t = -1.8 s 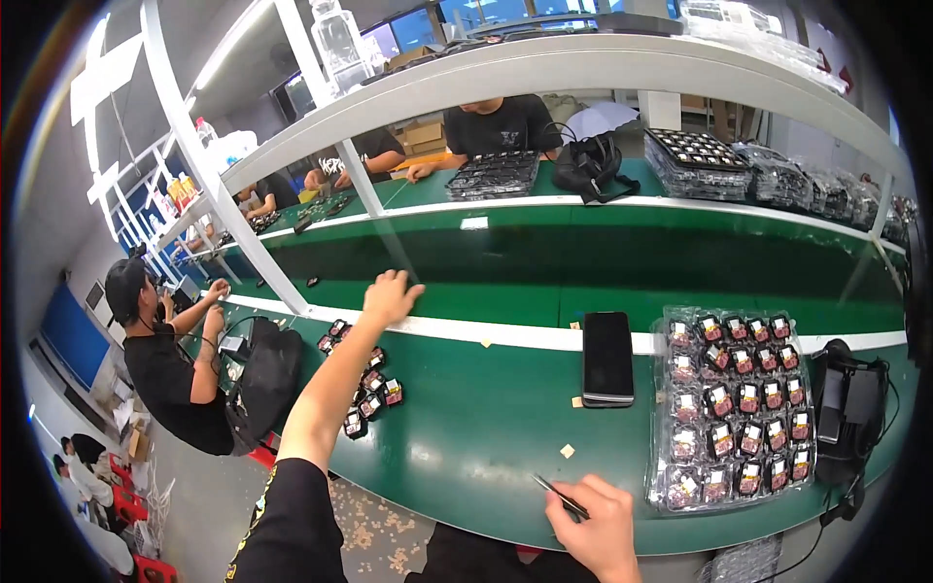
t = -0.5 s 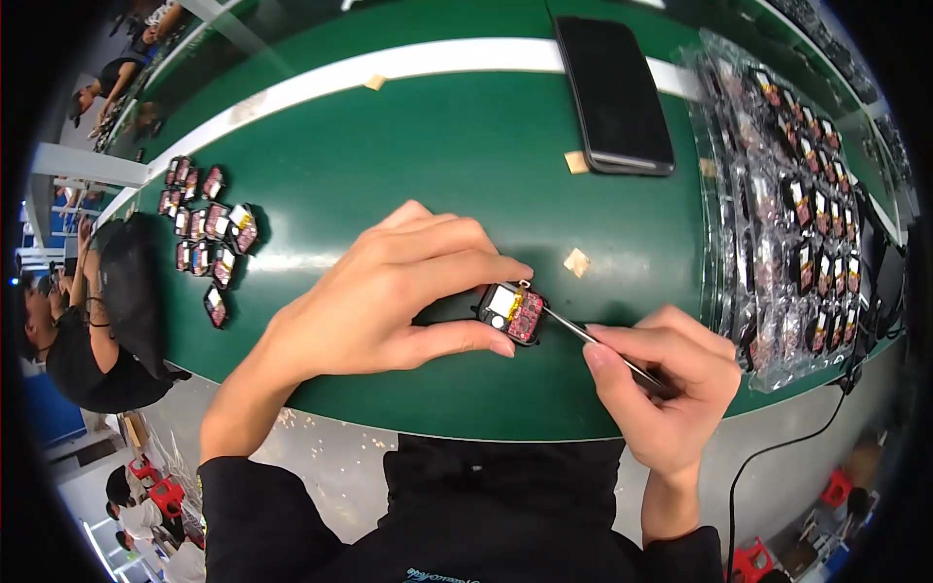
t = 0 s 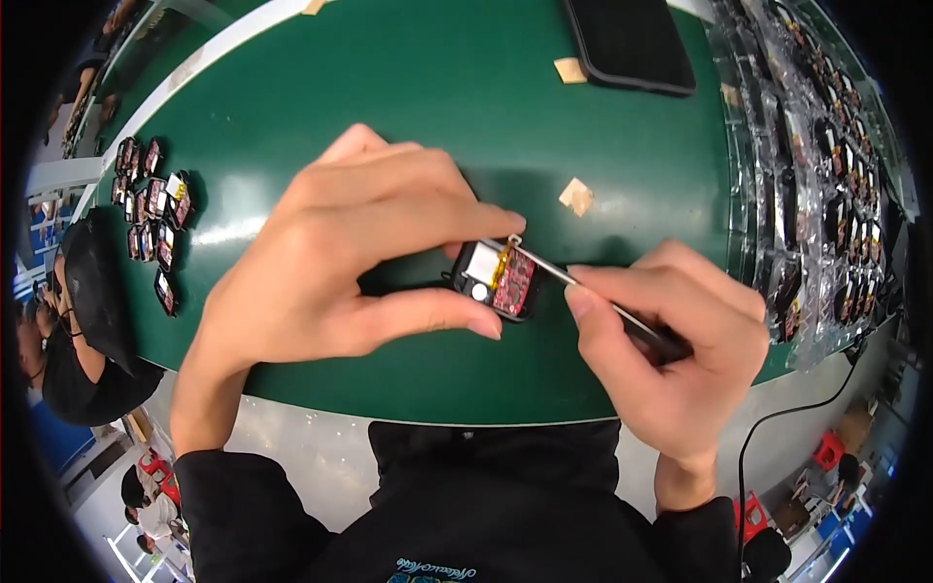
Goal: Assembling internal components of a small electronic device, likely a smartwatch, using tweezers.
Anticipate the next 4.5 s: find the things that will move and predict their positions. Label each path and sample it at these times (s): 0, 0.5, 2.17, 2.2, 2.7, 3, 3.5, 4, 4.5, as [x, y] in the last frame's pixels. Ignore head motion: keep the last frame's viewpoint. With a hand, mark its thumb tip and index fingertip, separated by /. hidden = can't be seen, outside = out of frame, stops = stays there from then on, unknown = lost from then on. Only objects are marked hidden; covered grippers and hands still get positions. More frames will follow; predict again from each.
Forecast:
metal tweezers: [598, 300] [601, 300] [625, 296] [628, 301] [614, 324] [574, 291] [601, 303] [603, 294] [636, 290]
open smartwatch case with red circuit board: [496, 278] [498, 266] [474, 261] [469, 249] [774, 263] [808, 296] [820, 296] stops
open smartwatch case with red circuit board: [152, 156] [152, 156] [152, 156] [152, 156] hidden hidden hidden [177, 114] [484, 230]
left hand: [469, 347]/[497, 230] [478, 338]/[487, 220] [453, 308]/[484, 212] [452, 300]/[482, 207] [728, 334]/[800, 207] [800, 323]/[826, 283] [249, 98]/[232, 60] [206, 115]/[198, 97] [462, 260]/[537, 181]
right hand: [582, 300]/[583, 275] [588, 297]/[592, 254] [607, 289]/[619, 263] [605, 290]/[619, 264] [575, 294]/[580, 257] [565, 292]/[566, 265] [582, 298]/[587, 272] [580, 286]/[585, 260] [616, 287]/[633, 257]

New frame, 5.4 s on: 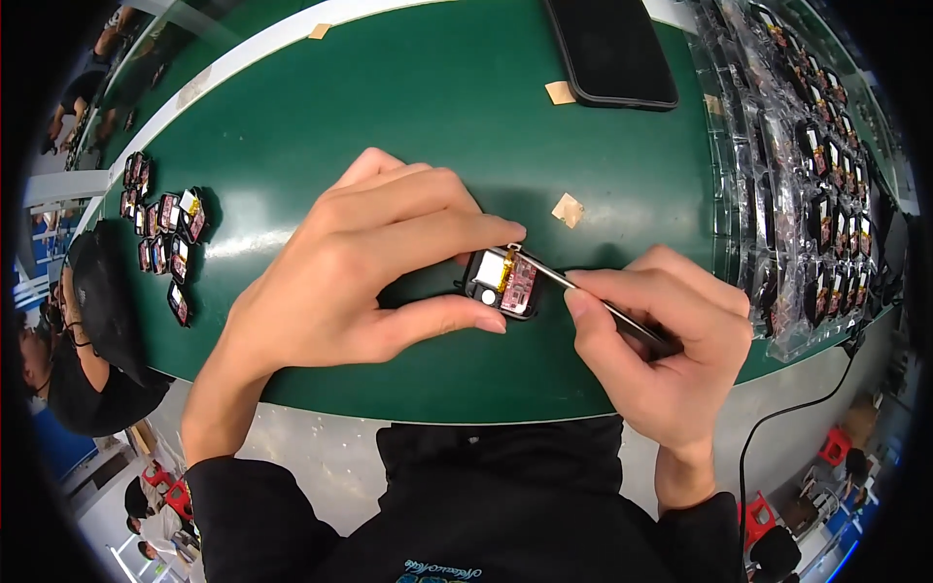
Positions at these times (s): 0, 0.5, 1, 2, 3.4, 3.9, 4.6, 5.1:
metal tweezers: [598, 302] [596, 299] [594, 303] [592, 312] [586, 313] stops
open smartwatch case with red circuit board: [503, 281] [501, 271] [489, 285] [486, 293] [484, 291] [482, 294] [483, 291] [491, 289]
left hand: [479, 338]/[508, 235] [482, 333]/[496, 226] [456, 337]/[483, 236] [465, 347]/[477, 260] [462, 352]/[475, 252] [463, 352]/[469, 252] [457, 348]/[472, 252] [470, 347]/[485, 241]

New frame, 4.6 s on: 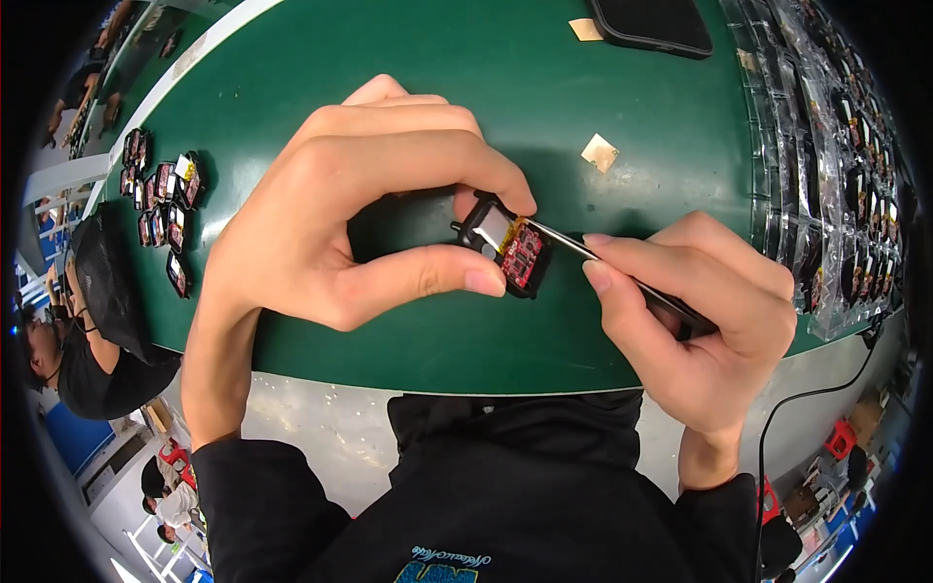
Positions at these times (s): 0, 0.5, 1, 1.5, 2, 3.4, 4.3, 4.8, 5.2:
metal tweezers: [618, 275] [617, 280] [614, 278] [605, 275] [607, 276] [613, 279] [649, 257] [631, 273] [605, 275]
open smartwatch case with red circuit board: [504, 243] [512, 242] [520, 238] [519, 237] [518, 239] [532, 242] [530, 238] outside hidden
left hand: [473, 312]/[491, 203] [487, 311]/[505, 192] [490, 299]/[510, 188] [490, 297]/[513, 188] [489, 295]/[508, 189] [502, 280]/[527, 191] [505, 275]/[533, 189] outside outside
right hand: [607, 274]/[603, 242] [611, 262]/[606, 238] [608, 263]/[604, 240] [601, 262]/[597, 241] [606, 264]/[600, 240] [611, 266]/[609, 247] [638, 252]/[651, 225] [613, 271]/[629, 252] [588, 276]/[595, 257]

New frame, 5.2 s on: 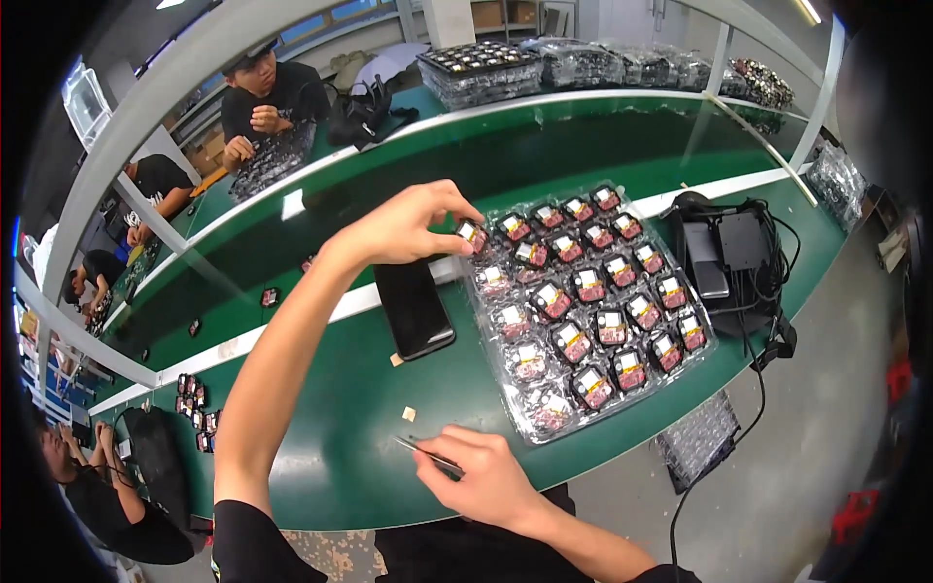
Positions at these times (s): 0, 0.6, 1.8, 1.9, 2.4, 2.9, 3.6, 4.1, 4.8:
metal tweezers: [432, 458] [444, 459] [410, 461] [420, 461] [437, 451] [445, 456] [445, 456] [438, 459] [432, 457]
open smartwatch case with red circuit board: [309, 265] [309, 265] [309, 265] [309, 265] [334, 251] [298, 401] [371, 445] [397, 461] [399, 457]
left hand: [469, 254]/[482, 221] [325, 277]/[309, 259] [237, 364]/[225, 335] [254, 351]/[242, 329] [370, 254]/[360, 229] [369, 411]/[357, 375] [387, 477]/[385, 427] [392, 492]/[391, 438] [395, 488]/[388, 437]

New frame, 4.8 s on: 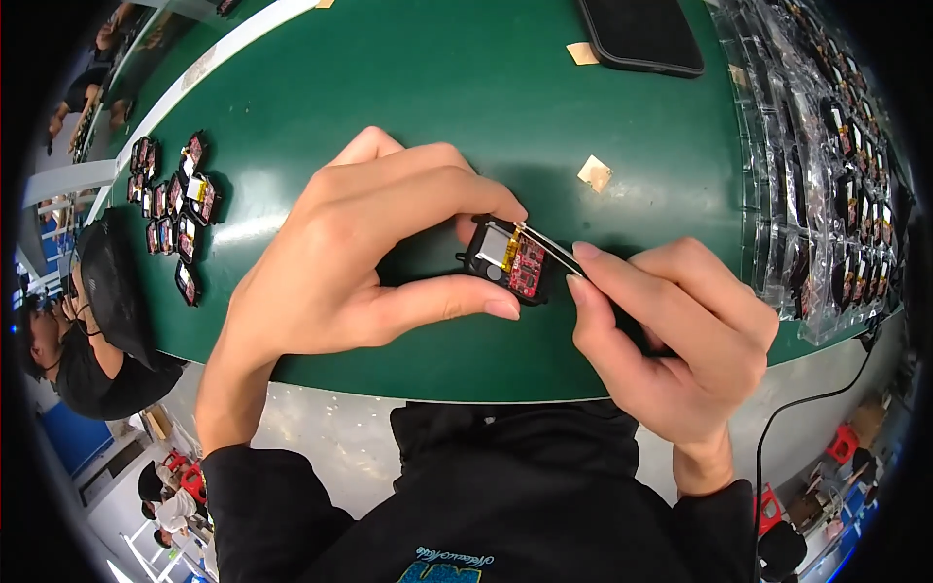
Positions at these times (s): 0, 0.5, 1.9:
left hand: [494, 329]/[503, 217] [471, 339]/[492, 215] [474, 325]/[486, 219]
right hand: [588, 280]/[586, 243] [592, 287]/[588, 259] [577, 294]/[583, 281]

